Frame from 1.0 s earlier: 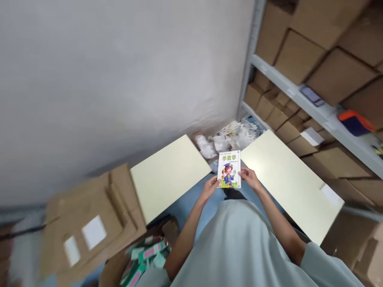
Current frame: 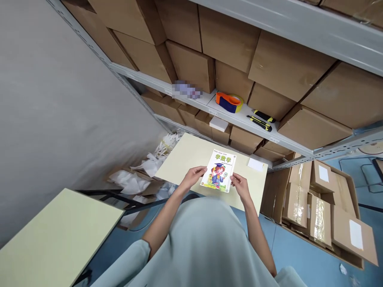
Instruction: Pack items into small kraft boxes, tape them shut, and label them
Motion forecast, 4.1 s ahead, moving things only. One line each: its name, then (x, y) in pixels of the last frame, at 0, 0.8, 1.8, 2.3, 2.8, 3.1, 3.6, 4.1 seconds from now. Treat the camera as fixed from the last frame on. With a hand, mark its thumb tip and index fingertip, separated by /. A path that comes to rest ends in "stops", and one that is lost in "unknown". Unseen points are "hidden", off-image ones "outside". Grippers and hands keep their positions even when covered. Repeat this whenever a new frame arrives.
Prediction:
children's math book: (218, 171) (210, 166) (180, 147) (200, 151) (188, 150) stops
left hand: (210, 170)/(210, 171) (194, 157)/(197, 157) (160, 140)/(167, 144) (203, 162)/(212, 160) (174, 150)/(178, 148) (178, 152)/(181, 150) (169, 157)/(172, 154) (140, 180)/(143, 177)
right hand: (229, 176)/(228, 174) (220, 166)/(220, 163) (186, 151)/(192, 155) (196, 153)/(197, 156) (189, 153)/(192, 155) (188, 153)/(189, 154) (183, 159)/(186, 160) (157, 160)/(163, 161)

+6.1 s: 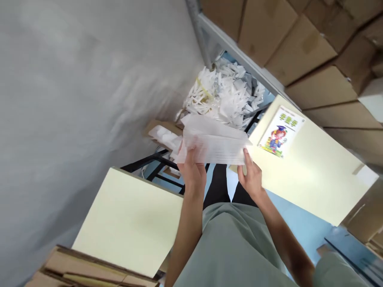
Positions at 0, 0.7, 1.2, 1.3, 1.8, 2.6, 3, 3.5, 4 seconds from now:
children's math book: (281, 132) (281, 132) (281, 132) (281, 132) (281, 132) (282, 131) (273, 128) (319, 158) (314, 172)
translucent white wrapping sheet: (214, 142) (312, 174) (314, 171) (310, 170) (310, 170) (309, 174) stops
left hand: (197, 145)/(191, 133) (292, 173)/(290, 160) (310, 177)/(311, 166) (310, 176)/(309, 164) (314, 180)/(306, 163) (273, 144)/(265, 131) (260, 131)/(257, 126) (325, 172)/(311, 167) (304, 176)/(303, 173)
right hand: (240, 165)/(244, 149) (316, 192)/(314, 184) (311, 180)/(316, 170) (306, 176)/(311, 168) (309, 173)/(312, 163) (286, 158)/(286, 144) (276, 153)/(277, 142) (327, 169)/(322, 160) (328, 177)/(320, 172)

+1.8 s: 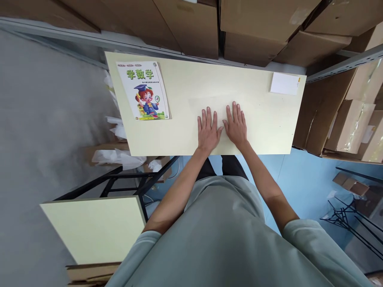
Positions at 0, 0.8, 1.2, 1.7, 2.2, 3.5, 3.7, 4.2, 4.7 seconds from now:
children's math book: (144, 91) (142, 92) (145, 93) (174, 100) (231, 115) (228, 114) (228, 114) (220, 121) (153, 107)
translucent white wrapping sheet: (215, 116) (216, 121) (216, 121) (216, 121) (216, 121) (221, 111) (222, 111) (214, 120) (141, 107)
left hand: (224, 125)/(217, 111) (144, 112)/(131, 103) (136, 105)/(130, 102) (159, 114)/(163, 116) (220, 127)/(221, 123) (222, 122)/(213, 116) (224, 121)/(214, 118) (215, 121)/(212, 120) (131, 112)/(130, 108)
right hand: (224, 119)/(227, 107) (166, 119)/(162, 104) (162, 120)/(162, 107) (196, 107)/(204, 98) (245, 113)/(244, 111) (231, 119)/(242, 112) (231, 120)/(242, 113) (223, 125)/(236, 118) (147, 104)/(166, 102)

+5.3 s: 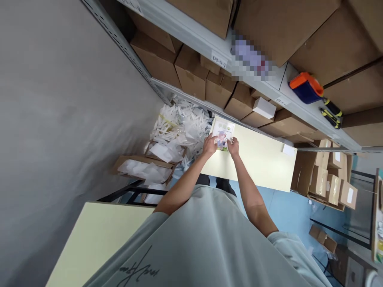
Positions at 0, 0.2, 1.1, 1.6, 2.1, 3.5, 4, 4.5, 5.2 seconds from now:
translucent white wrapping sheet: (220, 132) (220, 134) (209, 131) stops
small kraft box with two white labels: hidden hidden outside outside outside (284, 233) (289, 183) (290, 169) (302, 171)
left hand: (216, 145)/(219, 138) (216, 146)/(220, 140) outside outside outside (238, 201)/(229, 197) (252, 162)/(252, 161) (257, 162)/(256, 155) (260, 162)/(259, 161)
right hand: (227, 139)/(231, 138) (230, 143)/(233, 142) outside outside unknown

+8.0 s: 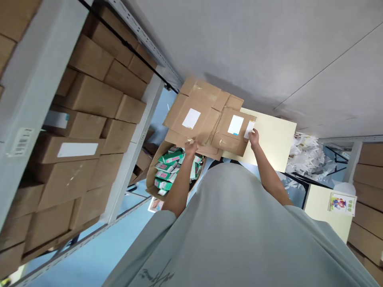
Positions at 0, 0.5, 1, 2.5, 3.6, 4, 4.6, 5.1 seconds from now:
larger kraft box with one white label: (195, 113) (192, 109) (246, 123) (339, 255) (341, 257) (345, 259) (341, 254) (337, 251)
left hand: (198, 137)/(194, 140) (197, 128)/(191, 135) (227, 147)/(225, 142) (360, 235)/(360, 232) (378, 265)/(377, 262) (374, 260)/(377, 259) (371, 273)/(372, 257) (371, 268)/(364, 253)
right hand: (249, 132)/(250, 128) (233, 135)/(232, 135) (296, 166)/(296, 161) outside outside outside outside outside

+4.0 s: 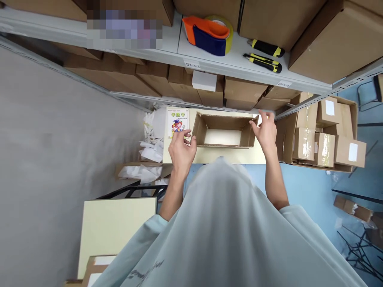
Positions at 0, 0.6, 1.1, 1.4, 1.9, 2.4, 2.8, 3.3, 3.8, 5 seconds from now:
left hand: (192, 138)/(191, 132) (210, 134)/(198, 127) (209, 128)/(202, 127) (209, 128)/(201, 126) (210, 128)/(202, 127) (210, 129)/(202, 127) (210, 128)/(202, 127) (209, 128)/(202, 126) (210, 126)/(202, 125) (209, 129)/(205, 127)
right hand: (250, 119)/(256, 114) (237, 126)/(240, 128) (238, 131)/(238, 128) (238, 131)/(239, 128) (238, 131)/(239, 129) (238, 132)/(239, 130) (238, 132)/(239, 130) (238, 131)/(239, 129) (238, 130)/(239, 127) (237, 131)/(236, 131)

